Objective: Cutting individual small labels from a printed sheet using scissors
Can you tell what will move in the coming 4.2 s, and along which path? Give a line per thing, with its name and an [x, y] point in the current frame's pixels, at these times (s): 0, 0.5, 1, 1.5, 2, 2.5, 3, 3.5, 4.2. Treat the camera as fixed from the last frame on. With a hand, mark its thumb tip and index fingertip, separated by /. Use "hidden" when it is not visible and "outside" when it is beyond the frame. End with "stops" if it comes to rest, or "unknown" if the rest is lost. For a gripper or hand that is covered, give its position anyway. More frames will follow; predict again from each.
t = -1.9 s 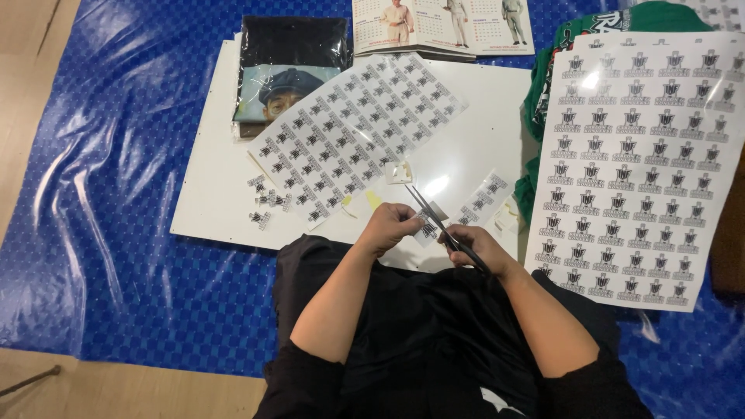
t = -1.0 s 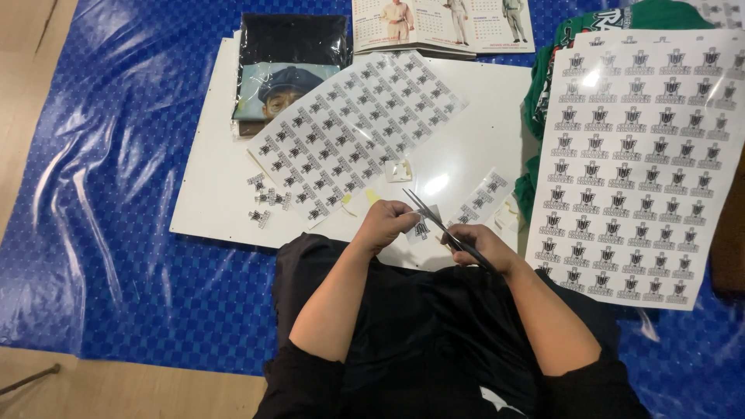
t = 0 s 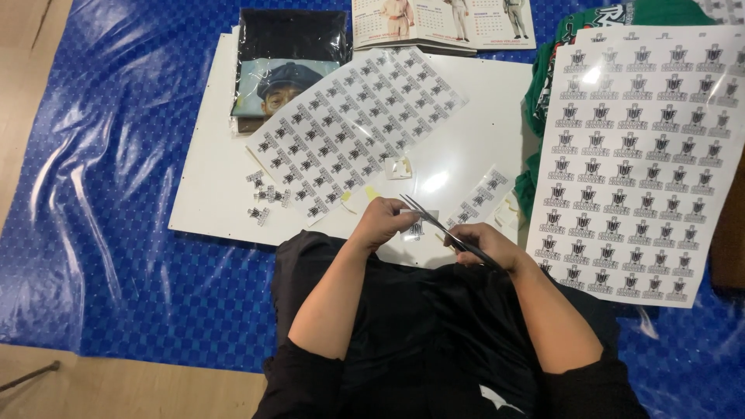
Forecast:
small printed label piece: [414, 227] [414, 226] [416, 226] [430, 224] [438, 225] [439, 224] [437, 224] stops
left hand: [415, 219]/[415, 220] [416, 216]/[416, 217] [416, 217]/[415, 220] [424, 219]/[422, 224] [428, 227]/[427, 229] [432, 227]/[428, 229] [429, 229]/[425, 231] stops

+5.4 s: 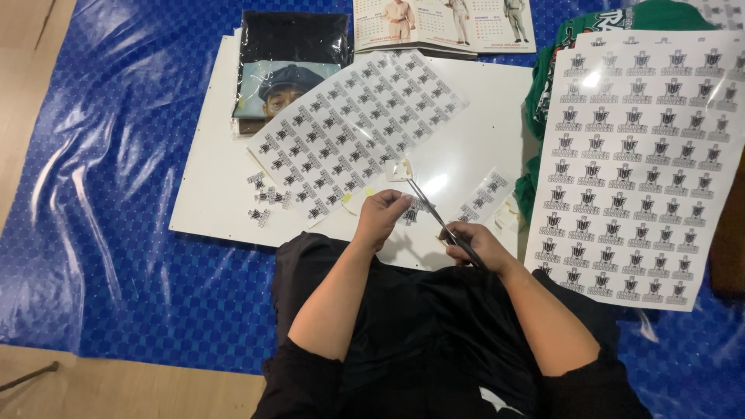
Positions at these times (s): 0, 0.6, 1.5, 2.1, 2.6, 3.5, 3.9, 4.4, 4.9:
left hand: [409, 198]/[408, 203] [424, 206]/[421, 205] [424, 206]/[421, 209] [424, 205]/[422, 211] [429, 205]/[424, 212] [428, 209]/[425, 212] stops

